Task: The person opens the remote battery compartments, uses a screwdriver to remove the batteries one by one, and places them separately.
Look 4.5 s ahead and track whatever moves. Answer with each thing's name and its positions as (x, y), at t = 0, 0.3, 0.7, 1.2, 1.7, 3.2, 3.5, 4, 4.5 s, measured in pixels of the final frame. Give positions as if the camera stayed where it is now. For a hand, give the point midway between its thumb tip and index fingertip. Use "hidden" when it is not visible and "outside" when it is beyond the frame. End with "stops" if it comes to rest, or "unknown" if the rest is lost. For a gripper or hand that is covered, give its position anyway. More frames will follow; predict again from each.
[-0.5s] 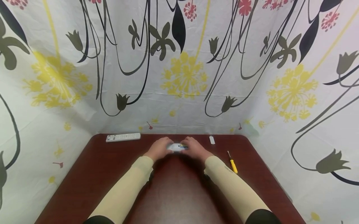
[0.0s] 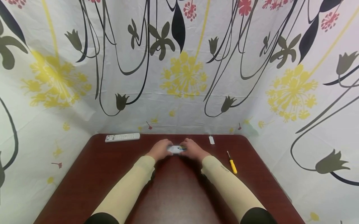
right hand: (183, 151) (183, 152) (183, 152) (183, 152) (182, 152) (208, 149) (216, 149) (223, 150) (232, 154)

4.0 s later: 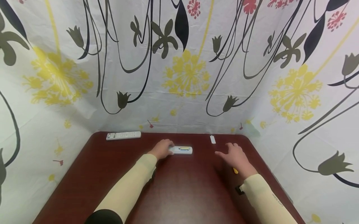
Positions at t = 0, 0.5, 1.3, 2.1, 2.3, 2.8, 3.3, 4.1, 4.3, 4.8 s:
yellow-handled screwdriver: (235, 170) (235, 170) (235, 170) (233, 163) stops
right hand: (225, 150) (234, 154) (237, 156) (235, 164) stops

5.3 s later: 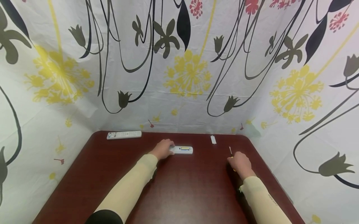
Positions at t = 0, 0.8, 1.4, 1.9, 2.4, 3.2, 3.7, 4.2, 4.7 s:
yellow-handled screwdriver: (233, 159) (227, 154) (225, 153) (222, 153) (217, 152) (202, 150) (197, 148) (196, 146) (194, 146)
right hand: (235, 162) (231, 158) (228, 156) (225, 155) (218, 153) (203, 152) (201, 152) (200, 149) (197, 147)

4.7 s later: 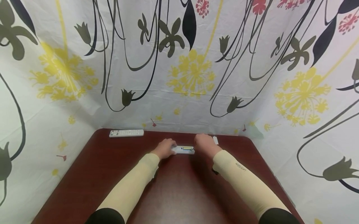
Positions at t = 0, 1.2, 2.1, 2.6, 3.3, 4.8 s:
yellow-handled screwdriver: (196, 146) hidden (200, 136) (200, 140) (200, 144) (198, 145)
blue battery: (187, 150) (188, 149) (179, 145) (181, 132) stops
right hand: (199, 148) (198, 148) (202, 140) (202, 143) (202, 146) (202, 149)

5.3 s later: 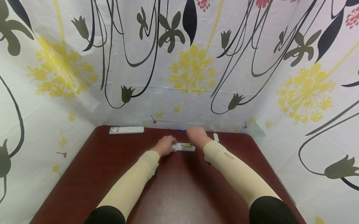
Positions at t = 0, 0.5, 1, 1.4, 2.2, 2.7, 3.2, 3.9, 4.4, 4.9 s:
yellow-handled screwdriver: (198, 143) (198, 143) (199, 143) (199, 143) (198, 134) (198, 136) (196, 138) (199, 140) (201, 142) (204, 144)
yellow battery: (187, 145) (187, 145) (187, 145) (187, 145) (193, 132) stops
right hand: (196, 140) (203, 145) (202, 147) (201, 146) (200, 135) (200, 138) (198, 139) (201, 141) (203, 142) (205, 144)

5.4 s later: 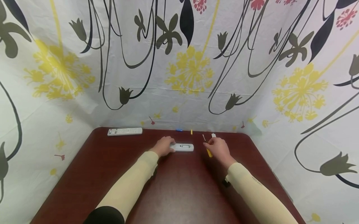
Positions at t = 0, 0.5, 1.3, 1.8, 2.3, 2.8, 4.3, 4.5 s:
yellow-handled screwdriver: (207, 146) (213, 148) (218, 149) (221, 150) (221, 151) (220, 153) (219, 156) (219, 156)
right hand: (209, 146) (215, 147) (221, 148) (224, 149) (224, 150) (224, 153) (222, 157) (222, 157)

